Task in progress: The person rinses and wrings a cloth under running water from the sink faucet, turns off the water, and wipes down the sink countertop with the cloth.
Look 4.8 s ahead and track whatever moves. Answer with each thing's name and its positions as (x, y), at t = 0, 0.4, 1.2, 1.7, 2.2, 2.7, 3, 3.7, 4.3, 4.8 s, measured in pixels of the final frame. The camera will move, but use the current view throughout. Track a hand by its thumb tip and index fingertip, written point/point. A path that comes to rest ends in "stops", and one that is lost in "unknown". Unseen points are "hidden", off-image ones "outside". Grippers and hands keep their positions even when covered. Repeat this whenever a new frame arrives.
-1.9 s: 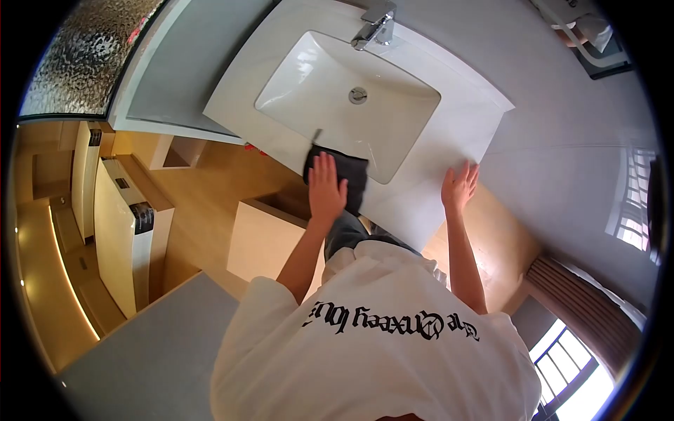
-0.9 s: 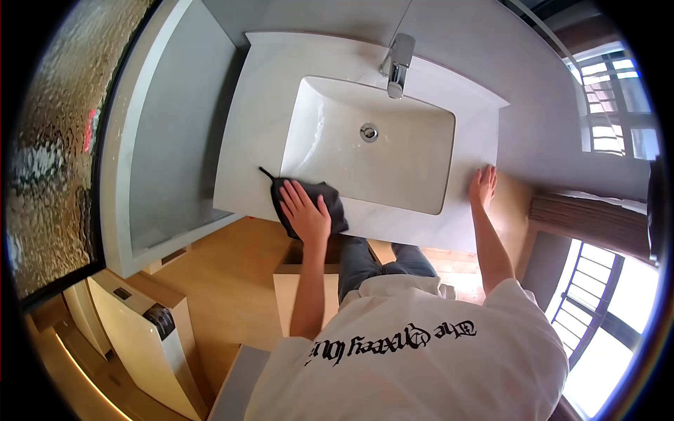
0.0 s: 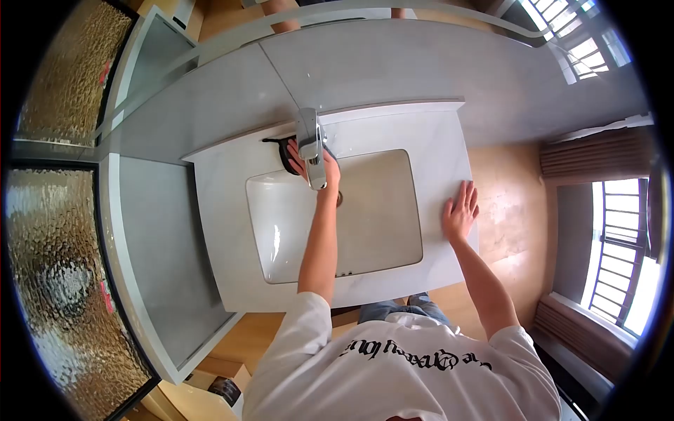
dark gray cleaning cloth: (299, 155) (363, 151) (433, 148) (468, 254) (458, 272) (428, 386) (419, 387) (401, 404) (441, 319) (460, 245)
left hand: (321, 145)/(296, 140) (375, 161)/(360, 142) (447, 143)/(426, 127) (483, 245)/(469, 237) (468, 279)/(460, 270) (417, 394)/(418, 387) (410, 395)/(407, 388) outside/(392, 415) (410, 345)/(399, 340) (407, 274)/(392, 270)
right hand: (452, 199)/(466, 180) (451, 201)/(465, 182) (466, 219)/(473, 190) (486, 215)/(486, 195) (456, 266)/(453, 252) (432, 381)/(421, 376) (419, 393)/(413, 383) (408, 387)/(399, 388) (459, 306)/(437, 309) (451, 267)/(454, 250)

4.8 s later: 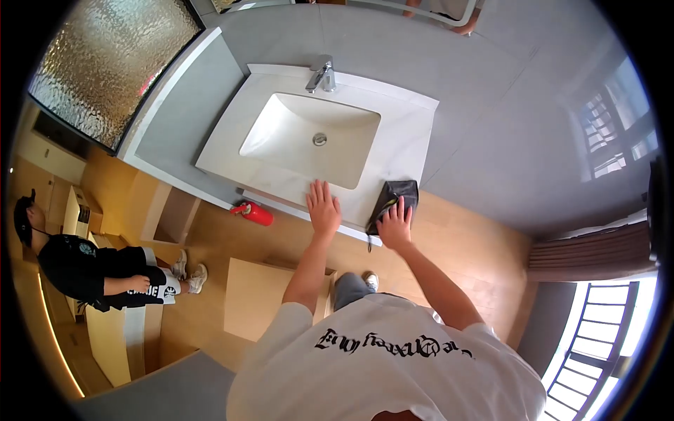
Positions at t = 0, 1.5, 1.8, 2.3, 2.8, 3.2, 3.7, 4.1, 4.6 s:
dark gray cleaning cloth: (394, 206) (391, 125) (389, 127) (384, 165) (389, 136) (394, 154) (350, 209) (348, 202) (374, 184)
left hand: (336, 198)/(324, 182) (296, 256)/(289, 253) (245, 233)/(238, 234) (253, 248)/(247, 252) (257, 242)/(252, 247) (253, 249)/(250, 253) (234, 213)/(233, 209) (280, 179)/(279, 167) (278, 179)/(277, 170)
right hand: (378, 222)/(387, 211) (380, 131)/(390, 121) (379, 135)/(390, 124) (363, 181)/(377, 169) (381, 136)/(391, 134) (398, 139)/(408, 132) (341, 203)/(352, 187) (335, 194)/(348, 178) (375, 172)/(387, 163)

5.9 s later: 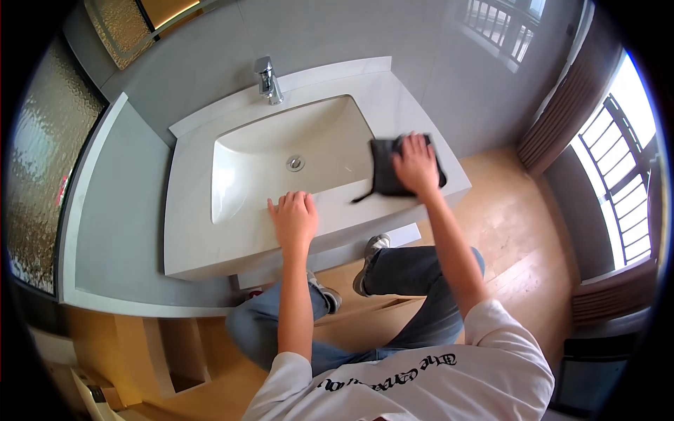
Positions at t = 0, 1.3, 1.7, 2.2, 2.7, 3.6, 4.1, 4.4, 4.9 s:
dark gray cleaning cloth: (404, 166) (389, 133) (388, 136) (389, 119) (379, 88) (312, 217) (438, 173) (398, 193) (435, 186)
left hand: (308, 196)/(304, 198) (344, 189)/(333, 188) (352, 191)/(342, 191) (352, 194)/(341, 190) (353, 191)/(342, 190) (280, 199)/(272, 187) (349, 200)/(342, 182) (346, 202)/(339, 184) (333, 205)/(334, 191)
right hand: (396, 157)/(407, 137) (374, 123)/(375, 107) (373, 130)/(381, 110) (380, 111)/(388, 95) (371, 80)/(392, 72) (289, 229)/(286, 199) (442, 162)/(452, 144) (401, 197)/(402, 180) (454, 183)/(447, 172)

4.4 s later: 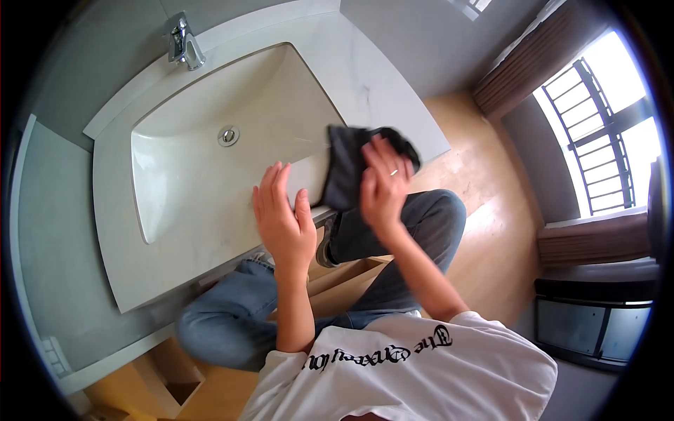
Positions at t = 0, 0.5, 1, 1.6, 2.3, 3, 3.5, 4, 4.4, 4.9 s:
dark gray cleaning cloth: (365, 166) (409, 151) (290, 208) (202, 247) (145, 270) (128, 248) (141, 271) (119, 231) (139, 279) (113, 178)
left hand: (300, 191)/(287, 168) (283, 203)/(282, 181) (304, 211)/(284, 182) (220, 233)/(189, 216) (148, 255)/(123, 248) (136, 232)/(112, 224) (153, 255)/(124, 248) (118, 212)/(97, 214) (154, 268)/(126, 260) (122, 154)/(103, 160)
right hand: (369, 171)/(369, 148) (434, 148)/(423, 133) (321, 196)/(306, 182) (301, 163)/(291, 147) (217, 238)/(203, 217) (208, 237)/(194, 212) (168, 272)/(156, 240) (174, 274)/(160, 245) stops

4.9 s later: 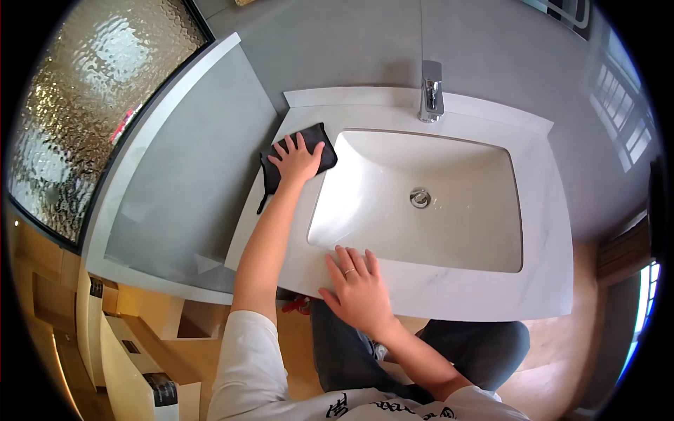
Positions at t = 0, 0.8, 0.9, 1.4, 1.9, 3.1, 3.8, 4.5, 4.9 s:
dark gray cleaning cloth: (298, 158) (311, 152) (305, 178) (286, 267) (421, 292) (276, 243) (310, 154) (373, 129) (408, 139)
left hand: (321, 145)/(296, 135) (338, 150)/(319, 128) (332, 178)/(318, 150) (310, 273)/(299, 242) (455, 304)/(452, 265) (295, 234)/(277, 209) (332, 145)/(318, 128) (396, 113)/(370, 103) (424, 127)/(417, 124)
right hand: (327, 289)/(333, 258) (325, 285)/(332, 258) (326, 285)/(333, 258) (329, 283)/(333, 257) (477, 278)/(485, 261) (340, 283)/(347, 258) (339, 281)/(347, 249) (340, 282)/(346, 255) (347, 296)/(352, 271)

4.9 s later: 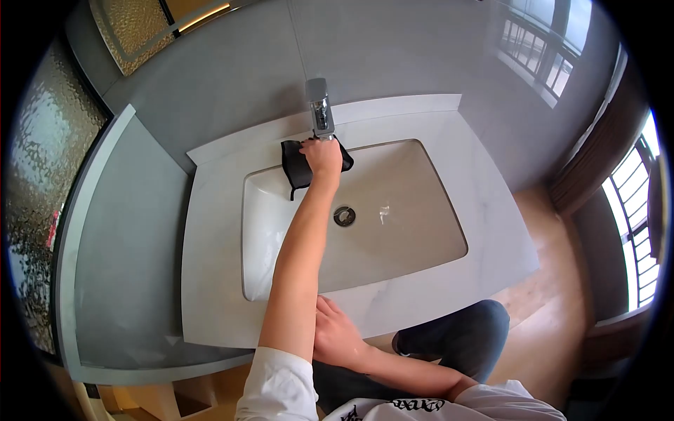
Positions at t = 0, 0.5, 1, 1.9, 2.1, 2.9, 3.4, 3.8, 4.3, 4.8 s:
dark gray cleaning cloth: (314, 162) (393, 140) (420, 128) (472, 185) (483, 235) (468, 154) (486, 207) (476, 283) (496, 226) (482, 263)
left hand: (326, 145)/(319, 145) (419, 136)/(411, 122) (443, 128)/(442, 116) (497, 198)/(499, 176) (505, 254)/(515, 228) (495, 160)/(489, 152) (512, 210)/(510, 187) (503, 295)/(512, 266) (524, 225)/(519, 201) (512, 268)/(507, 238)
right hand: (298, 338)/(293, 314) (472, 288)/(485, 251) (489, 230)/(500, 201) (517, 217)/(515, 202) (536, 221)/(535, 205) (517, 233)/(527, 215) (531, 229)/(544, 214) (539, 249)/(541, 233) (527, 236)/(536, 225) (521, 252)/(529, 235)

